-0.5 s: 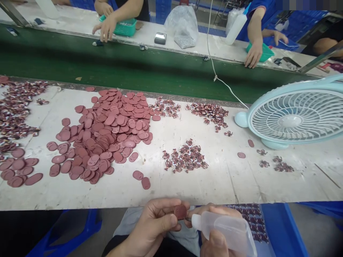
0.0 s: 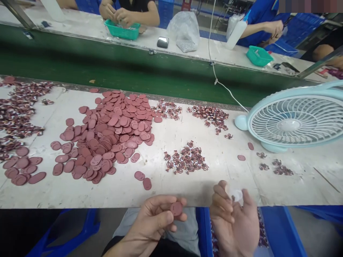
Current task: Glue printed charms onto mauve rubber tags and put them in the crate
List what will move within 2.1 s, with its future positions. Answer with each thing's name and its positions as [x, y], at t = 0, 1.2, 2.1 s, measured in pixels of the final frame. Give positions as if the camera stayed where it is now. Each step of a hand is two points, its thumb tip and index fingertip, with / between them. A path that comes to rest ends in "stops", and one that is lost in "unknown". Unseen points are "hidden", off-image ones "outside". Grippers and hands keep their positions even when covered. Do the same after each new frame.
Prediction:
mauve oval rubber tag: [176, 208] [149, 206] [162, 212]
translucent glue bottle: [236, 200] [224, 183] [224, 183]
small bunch of printed charms: [175, 163] [171, 182] [169, 182]
left hand: [175, 213]/[175, 201] [148, 207]/[151, 196] [161, 212]/[162, 203]
right hand: [239, 190]/[226, 184] [179, 192]/[176, 176] [195, 192]/[198, 191]

